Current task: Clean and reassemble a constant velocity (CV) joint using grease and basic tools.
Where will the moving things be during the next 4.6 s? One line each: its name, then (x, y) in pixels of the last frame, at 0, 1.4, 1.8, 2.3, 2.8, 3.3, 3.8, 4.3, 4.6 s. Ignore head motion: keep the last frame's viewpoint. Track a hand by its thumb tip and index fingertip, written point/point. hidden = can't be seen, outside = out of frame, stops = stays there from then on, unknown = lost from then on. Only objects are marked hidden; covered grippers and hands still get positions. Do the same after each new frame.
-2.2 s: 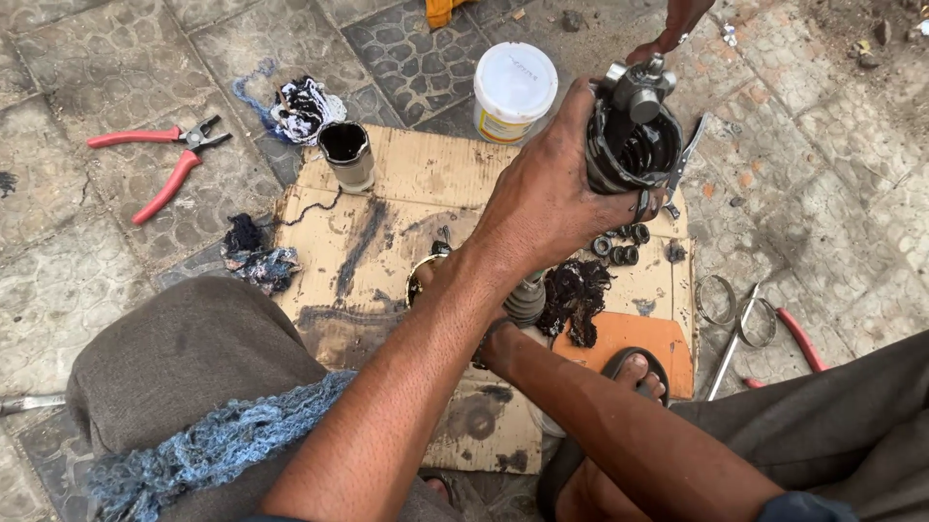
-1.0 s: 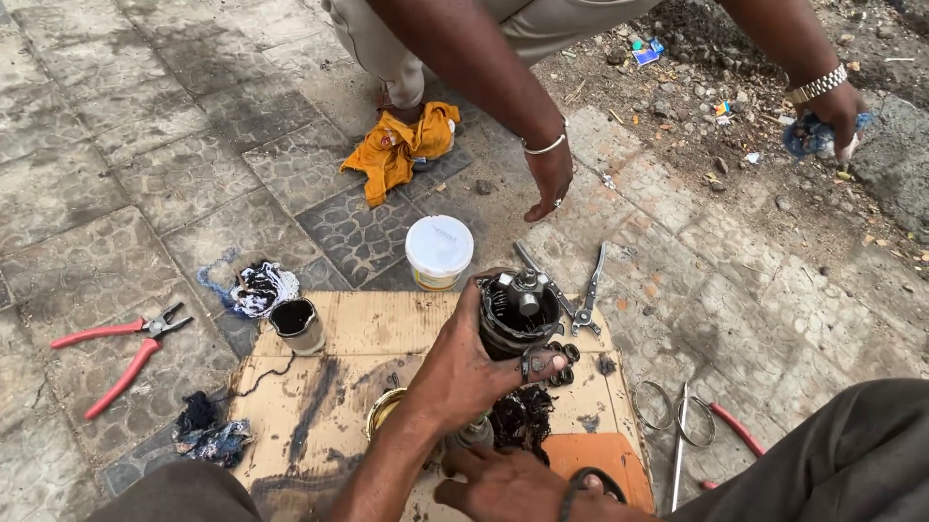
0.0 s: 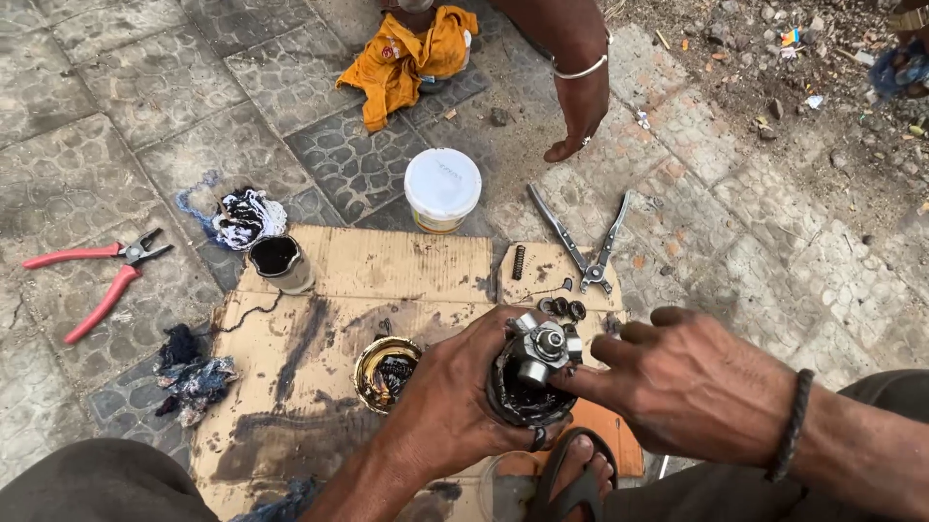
CV axle with black rubber boots and tripod joint: (530, 380) (556, 280) (536, 285) (535, 283) (533, 283) (537, 284) (527, 281) (529, 306) (564, 332)
left hand: (558, 439)/(535, 324) (575, 343)/(522, 220) (559, 346)/(493, 216) (565, 349)/(488, 215) (562, 348)/(483, 214) (567, 351)/(488, 218) (562, 349)/(515, 234) (568, 383)/(554, 260) (581, 404)/(552, 297)
right hand: (631, 400)/(558, 367) (442, 488)/(444, 445) (407, 433)/(399, 402) (405, 419)/(412, 401) (387, 411)/(385, 383) (389, 426)/(392, 396) (396, 431)/(404, 398) (616, 455)/(603, 439) (700, 407)/(634, 342)

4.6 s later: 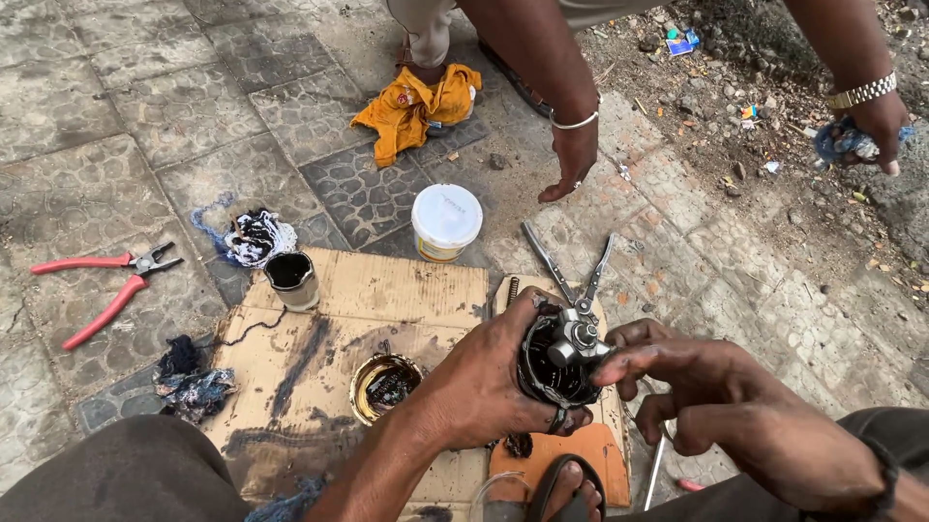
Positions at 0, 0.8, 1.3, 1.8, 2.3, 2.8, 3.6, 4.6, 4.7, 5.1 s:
CV axle with black rubber boots and tripod joint: (562, 362) (576, 371) (562, 349) (526, 303) (515, 304) (520, 312) (518, 309) (542, 351) (546, 362) (541, 361)
black grease-soaked rag: (518, 444) (518, 444) (518, 444) (518, 444) (518, 444) (518, 444) (495, 418) (569, 391) (574, 412) (608, 376)
left hand: (577, 431)/(551, 330) (585, 419)/(563, 320) (562, 401)/(544, 298) (515, 363)/(487, 250) (507, 369)/(467, 246) (510, 372)/(478, 247) (540, 378)/(488, 260) (534, 420)/(543, 333) (528, 423)/(544, 326) (530, 421)/(543, 320)
right hand: (687, 438)/(626, 375) (580, 493)/(565, 402) (651, 450)/(604, 384) (457, 517)/(428, 461) (411, 471)/(415, 478) (393, 439)/(399, 421) (506, 420)/(519, 384) (634, 400)/(611, 380) (650, 404)/(626, 386) (629, 409)/(636, 377)

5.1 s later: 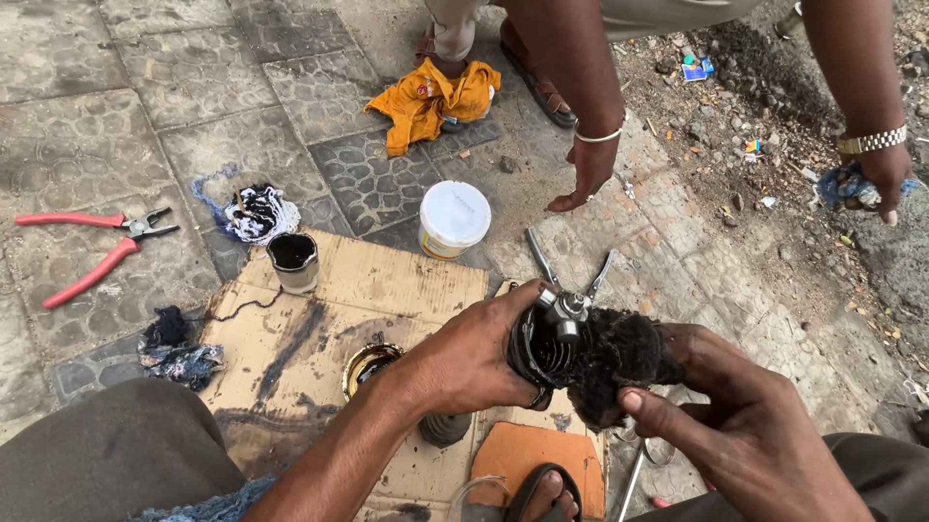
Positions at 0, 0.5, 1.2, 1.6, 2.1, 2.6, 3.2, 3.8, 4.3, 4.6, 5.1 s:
CV axle with black rubber boots and tripod joint: (547, 345) (547, 360) (580, 371) (567, 355) (566, 361) (580, 370) (562, 396) (572, 388) (564, 332) (561, 328) (554, 351)
black grease-soaked rag: (617, 362) (582, 380) (585, 411) (613, 384) (596, 405) (603, 405) (597, 426) (628, 417) (633, 359) (687, 331) (591, 358)
left hand: (535, 401)/(551, 305) (537, 421)/(551, 325) (551, 407)/(580, 322) (575, 417)/(562, 308) (583, 429)/(561, 325) (582, 438)/(584, 328) (562, 488)/(586, 360) (582, 484)/(570, 290) (589, 386)/(552, 284) (574, 389)/(550, 269) (563, 426)/(571, 289)
right hand: (628, 395)/(633, 365) (604, 415)/(598, 387) (593, 477)/(563, 451) (643, 399)/(652, 359) (650, 454)/(641, 408) (609, 438)/(636, 489) (622, 444)/(630, 478) (629, 428)/(635, 476) (655, 371)/(624, 386) (705, 345)/(682, 338) (616, 428)/(599, 374)

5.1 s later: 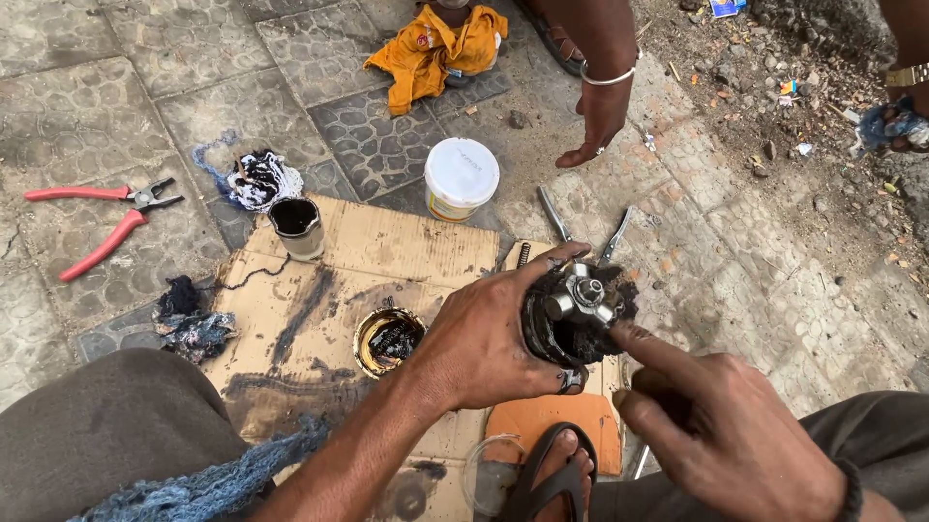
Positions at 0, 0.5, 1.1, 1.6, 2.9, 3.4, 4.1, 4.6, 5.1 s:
CV axle with black rubber boots and tripod joint: (563, 316) (560, 353) (544, 319) (549, 338) (600, 368) (535, 274) (520, 250) (517, 235) (526, 228)
black grease-soaked rag: (599, 322) (579, 368) (567, 346) (565, 369) (633, 117) (603, 242) (568, 388) (421, 397) (396, 331)
left hand: (571, 392)/(582, 252) (544, 422)/(592, 289) (553, 396)/(573, 259) (536, 413)/(574, 284) (580, 442)/(575, 300) (572, 348)/(514, 219) (539, 328)/(479, 189) (543, 314)/(481, 196) (551, 292)/(486, 202)
right hand: (628, 396)/(612, 342) (633, 422)/(582, 373) (652, 383)/(612, 315) (623, 434)/(637, 414) (659, 146)/(628, 170) unknown

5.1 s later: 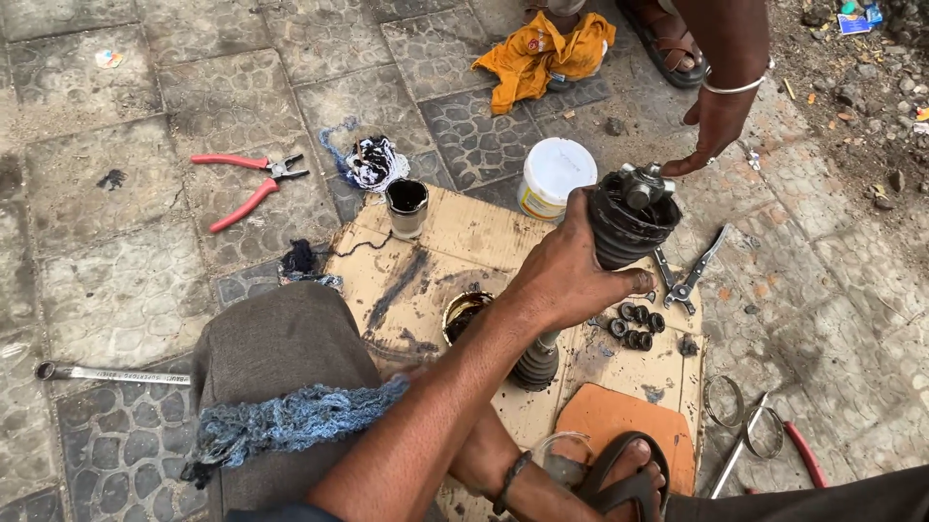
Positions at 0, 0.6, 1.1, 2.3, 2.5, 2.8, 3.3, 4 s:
CV axle with black rubber boots and tripod joint: (629, 223) (638, 221) (642, 229) (680, 258) (682, 285) (717, 303) (700, 263) (715, 285)
blue knitted rag: (298, 419) (423, 398) (828, 395) (660, 334) (651, 343) (660, 347) (640, 332) (637, 340)
left hand: (648, 286)/(590, 197) (661, 277)/(641, 246) (667, 298)/(650, 226) (695, 334)/(651, 193) (678, 362)/(652, 215) (657, 378)/(655, 270) (602, 405)/(573, 347) (639, 457)/(620, 368)
right hand: (412, 433)/(402, 388) (464, 404)/(443, 380) (842, 414)/(823, 362) (657, 338)/(653, 316) (658, 337)/(660, 330) (658, 346)/(660, 311) (661, 332)/(654, 296) (662, 311)/(644, 297)

